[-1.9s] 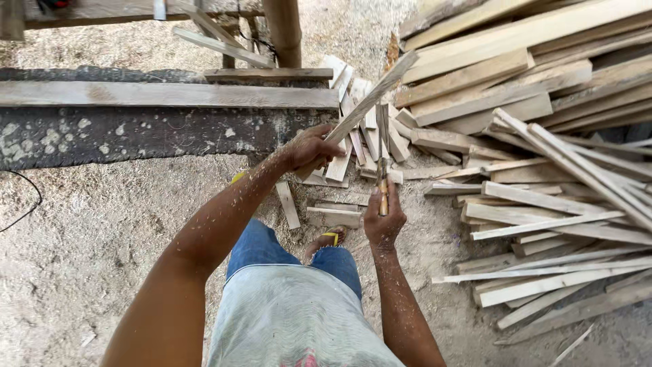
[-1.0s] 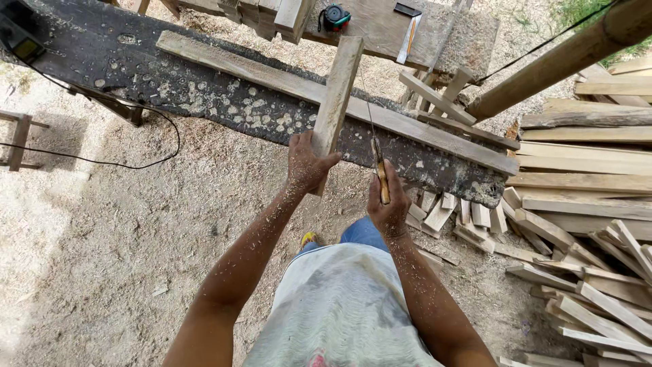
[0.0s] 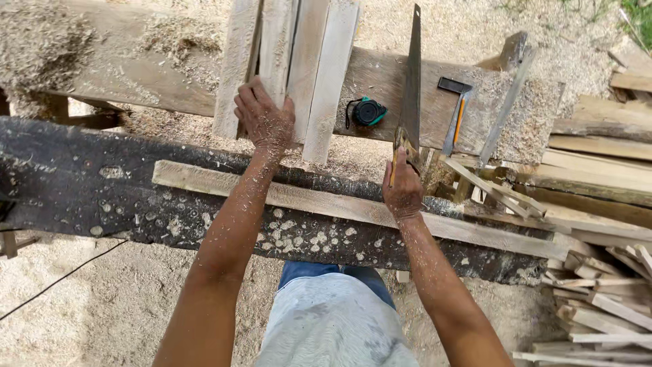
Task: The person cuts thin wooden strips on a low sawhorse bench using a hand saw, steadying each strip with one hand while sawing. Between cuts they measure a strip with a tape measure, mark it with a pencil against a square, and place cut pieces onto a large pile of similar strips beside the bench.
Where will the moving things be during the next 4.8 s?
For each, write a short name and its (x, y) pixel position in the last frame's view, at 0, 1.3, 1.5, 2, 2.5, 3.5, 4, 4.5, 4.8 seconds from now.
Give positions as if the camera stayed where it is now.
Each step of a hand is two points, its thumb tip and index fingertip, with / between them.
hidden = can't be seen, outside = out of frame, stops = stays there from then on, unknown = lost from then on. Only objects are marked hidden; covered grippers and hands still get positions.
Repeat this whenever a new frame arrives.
short wooden strip: (275, 49) (265, 91) (265, 91) hidden hidden hidden hidden hidden hidden
hand saw with wooden handle: (412, 97) (390, 160) stops
teal and black tape measure: (368, 112) (413, 204) (426, 231) (423, 248) (461, 234) (434, 223) (433, 226) (435, 229) (436, 231)
orange pencil: (458, 120) (444, 171) (448, 219) (565, 303) (548, 319) (505, 269) (488, 262) stops
left hand: (287, 102)/(255, 77) (402, 204)/(399, 190) (418, 231)/(413, 216) (416, 246)/(394, 233) (453, 231)/(437, 219) (432, 227)/(411, 212) stops
right hand: (389, 164)/(404, 147) (430, 182)/(430, 177) (422, 223)/(424, 223) (532, 288)/(532, 283) (529, 315)/(530, 299) (478, 250)/(482, 250) (459, 240)/(467, 241) stops

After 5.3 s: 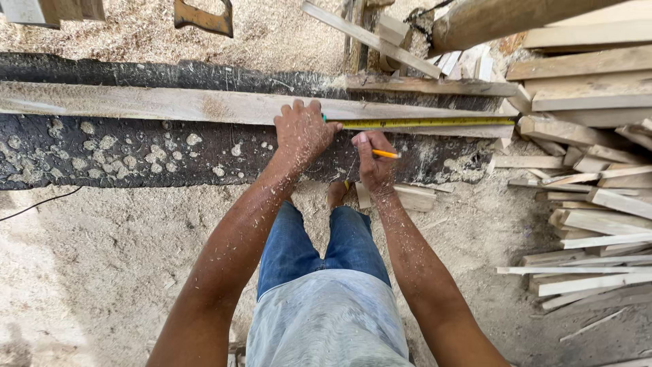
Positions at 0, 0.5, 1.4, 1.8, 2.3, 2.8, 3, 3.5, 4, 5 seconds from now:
teal and black tape measure: (321, 119) (234, 93) outside outside outside hidden hidden hidden hidden hidden
orange pencil: (382, 153) (370, 147) (348, 135) (361, 176) (371, 242) outside outside outside outside outside
metal try square with black handle: outside outside (326, 51) (350, 122) (365, 147) outside outside outside outside outside
left hand: (339, 125)/(315, 112) (268, 100)/(249, 91) (303, 40)/outside (338, 97)/(334, 82) (362, 138)/(359, 123) outside outside outside outside outside
right hand: (363, 135)/(358, 139) (315, 102)/(318, 103) (318, 131)/(314, 134) (341, 174)/(339, 183) (364, 228)/(367, 224) outside outside outside outside outside

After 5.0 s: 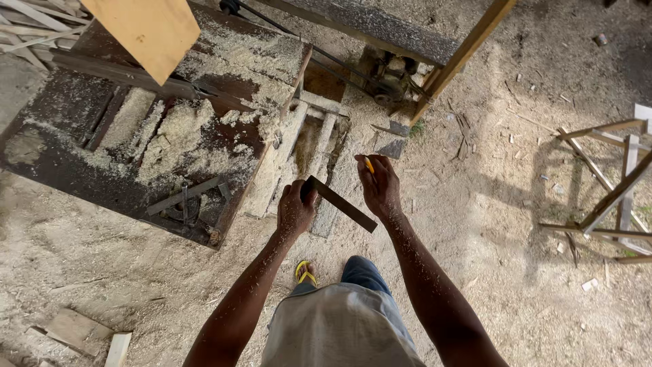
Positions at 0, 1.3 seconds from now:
orange pencil: (369, 166) (429, 194)
metal try square with black handle: (334, 200) (402, 199)
left hand: (313, 191)/(305, 183) (388, 201)/(378, 193)
right hand: (360, 166)/(359, 158) (425, 205)/(428, 202)

